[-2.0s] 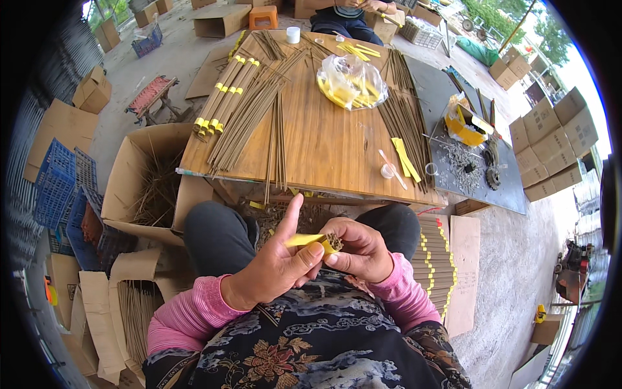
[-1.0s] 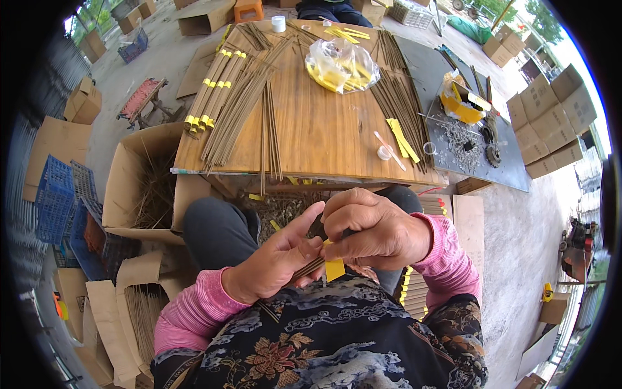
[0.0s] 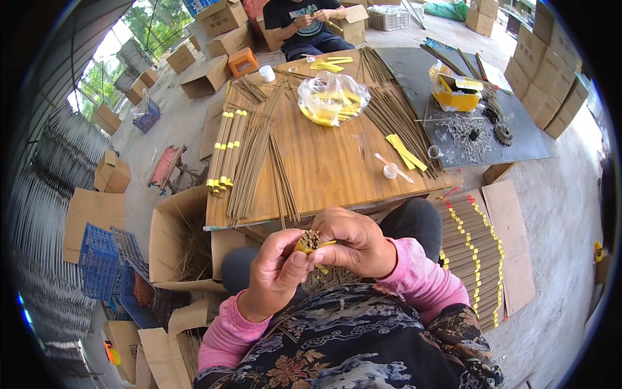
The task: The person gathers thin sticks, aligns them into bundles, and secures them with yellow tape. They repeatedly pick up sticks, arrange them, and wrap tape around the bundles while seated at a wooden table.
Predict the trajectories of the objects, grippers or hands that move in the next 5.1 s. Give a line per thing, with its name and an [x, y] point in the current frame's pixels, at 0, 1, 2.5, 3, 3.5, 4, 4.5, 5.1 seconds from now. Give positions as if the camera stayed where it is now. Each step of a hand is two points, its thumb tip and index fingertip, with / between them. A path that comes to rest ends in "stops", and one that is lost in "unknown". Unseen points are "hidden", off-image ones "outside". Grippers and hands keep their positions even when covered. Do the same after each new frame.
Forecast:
bundle of thin brown sticks with yellow bands: [307, 251] [327, 249] [301, 232] [285, 244] [283, 247] stops
yellow paper strip: [306, 248] [326, 256] [282, 190] [266, 204] [260, 212] stops
flat pinkish glue spatula: [394, 167] [394, 167] [317, 194] [290, 213] [288, 223] [291, 227] [292, 222] [302, 221]
left hand: [303, 259]/[305, 233] [322, 263]/[336, 237] [266, 193]/[289, 182] [251, 205]/[272, 193] [249, 210]/[270, 195] [241, 219]/[276, 206] stops
right hand: [314, 263]/[324, 250] [332, 269]/[348, 230] [341, 219]/[324, 214] [316, 231]/[306, 206] [314, 237]/[304, 218] [320, 240]/[311, 231] [326, 233]/[317, 223] [330, 236]/[323, 226]

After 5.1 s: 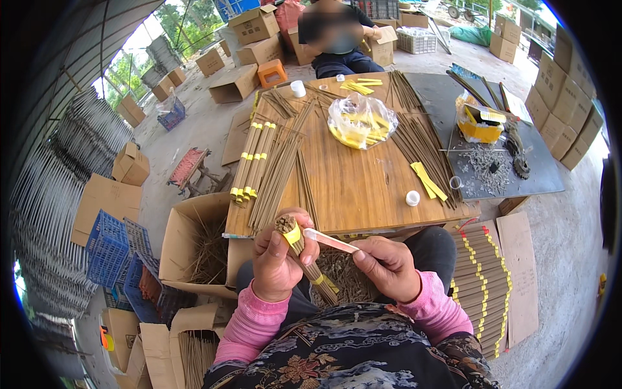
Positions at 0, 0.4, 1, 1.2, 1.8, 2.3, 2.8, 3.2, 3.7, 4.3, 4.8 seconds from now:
bundle of thin brown sticks with yellow bands: [309, 265] [311, 264] [315, 260] [316, 257] [332, 253] [335, 257] [331, 282] [329, 281] [331, 276] [323, 278] [294, 232]
yellow paper strip: [293, 234] [295, 233] [298, 230] [300, 227] [323, 223] [341, 246] [332, 261] [328, 263] [330, 248] [323, 255] [212, 180]
flat pinkish glue spatula: [331, 242] [332, 242] [333, 236] [374, 200] [409, 191] [415, 196] stops
left hand: [273, 236]/[306, 224] [275, 236]/[306, 216] [281, 234]/[309, 212] [281, 230]/[309, 206] [311, 224]/[329, 214] [334, 247]/[329, 226] [318, 263]/[331, 244] [310, 260]/[330, 240] [319, 248]/[335, 237] [305, 249]/[329, 235] [205, 183]/[223, 177]
right hand: [354, 258]/[349, 249] [356, 257]/[349, 248] [358, 251]/[353, 241] [389, 223]/[388, 211] [416, 203]/[418, 203] [333, 269]/[335, 214] [334, 276]/[321, 239] [337, 268]/[321, 240] [330, 259]/[320, 229] [336, 256]/[313, 230] [328, 246]/[330, 202]

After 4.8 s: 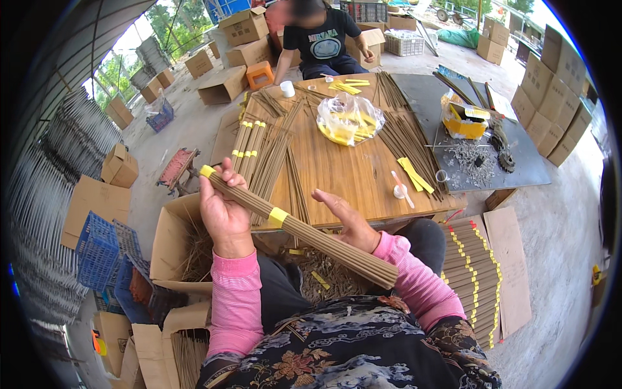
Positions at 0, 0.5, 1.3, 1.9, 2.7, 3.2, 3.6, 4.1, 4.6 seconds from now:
bundle of thin brown sticks with yellow bands: [287, 223] [352, 188] [296, 243] [300, 239] [305, 241] [305, 241] [311, 238] stops
left hand: [200, 176]/[218, 169] [270, 216]/[277, 206] [253, 179]/[259, 168] [252, 180]/[263, 166] [285, 220]/[274, 171] [283, 227]/[271, 172] [285, 221]/[268, 178] [282, 225]/[268, 187] [273, 223]/[260, 191]
right hand: [320, 235]/[321, 192] [323, 214]/[320, 209] [285, 254]/[296, 254] [285, 253]/[289, 251] [292, 259]/[299, 262] [292, 259]/[299, 261] [295, 253]/[301, 256] stops

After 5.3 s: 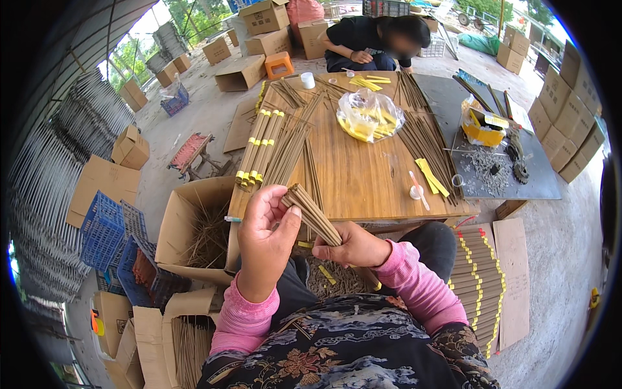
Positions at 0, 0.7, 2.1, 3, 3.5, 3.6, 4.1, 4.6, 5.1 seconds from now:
bundle of thin brown sticks with yellow bands: [330, 236] [330, 247] [329, 242] [317, 238] [317, 234] [317, 234] [315, 228] [322, 227] [313, 237]
left hand: [298, 210]/[285, 187] [300, 228]/[321, 201] [318, 213]/[322, 198] [290, 175]/[289, 178] [313, 188]/[308, 182] [296, 185]/[297, 172] [340, 216]/[328, 199] [348, 210]/[339, 203] [344, 221]/[327, 168]
right hand: [314, 254]/[321, 255] [316, 274]/[317, 273] [312, 264]/[314, 264] [303, 251]/[307, 248] [302, 247]/[302, 238] [303, 245]/[303, 237] [309, 242]/[303, 226] [312, 240]/[308, 222] [359, 230]/[359, 207]

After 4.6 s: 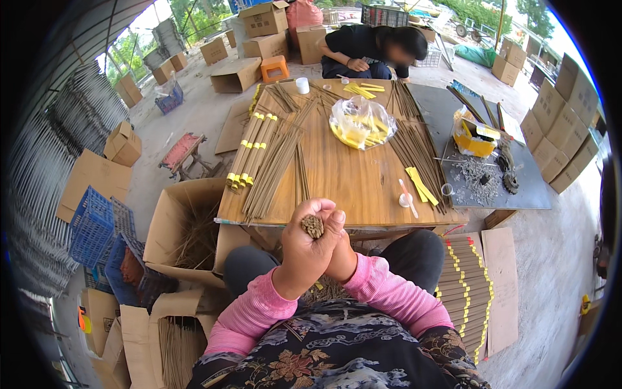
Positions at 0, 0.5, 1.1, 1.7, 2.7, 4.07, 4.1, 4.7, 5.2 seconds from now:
bundle of thin brown sticks with yellow bands: [312, 231] [303, 241] [334, 253] [344, 278] [319, 306] [326, 267] [326, 266] [319, 268] [308, 292]
left hand: [339, 215]/[329, 208] [334, 226]/[319, 173] [344, 261]/[337, 204] [354, 291]/[360, 252] [349, 285]/[359, 295] [333, 276]/[333, 256] [333, 277]/[332, 257] [331, 276]/[330, 259] [332, 281]/[337, 281]
right hand: [302, 244]/[298, 226] [348, 235]/[350, 212] [342, 266]/[346, 234] [352, 289]/[351, 270] [362, 301]/[360, 284] [343, 266]/[341, 247] [345, 264]/[343, 246] [343, 258]/[346, 243] [340, 273]/[332, 260]

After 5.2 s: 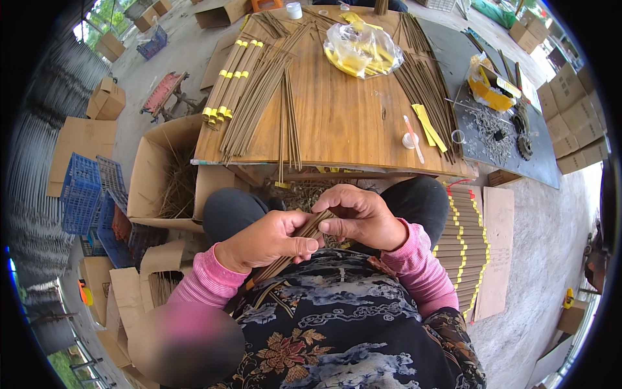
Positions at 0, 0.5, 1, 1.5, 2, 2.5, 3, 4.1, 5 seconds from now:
bundle of thin brown sticks with yellow bands: [287, 253] [280, 258] [277, 246] [246, 198] [185, 154] [200, 135] [194, 132] [175, 154] [189, 149]
yellow paper strip: hidden hidden [221, 293] [139, 238] [93, 122] [142, 92] [147, 100] [125, 142] [139, 126]
left hand: [316, 240]/[324, 237] [313, 229]/[325, 237] [288, 227]/[304, 239] [238, 202]/[267, 181] [173, 150]/[189, 138] [182, 132]/[205, 132] [182, 125]/[199, 128] [154, 150]/[167, 148] [168, 141]/[181, 140]
right hand: [326, 230]/[318, 212] [326, 228]/[318, 214] [343, 189]/[335, 178] [357, 159]/[351, 155] [296, 186]/[293, 180] [269, 189]/[271, 183] [257, 178]/[262, 176] [334, 211]/[336, 208] [309, 144]/[320, 147]

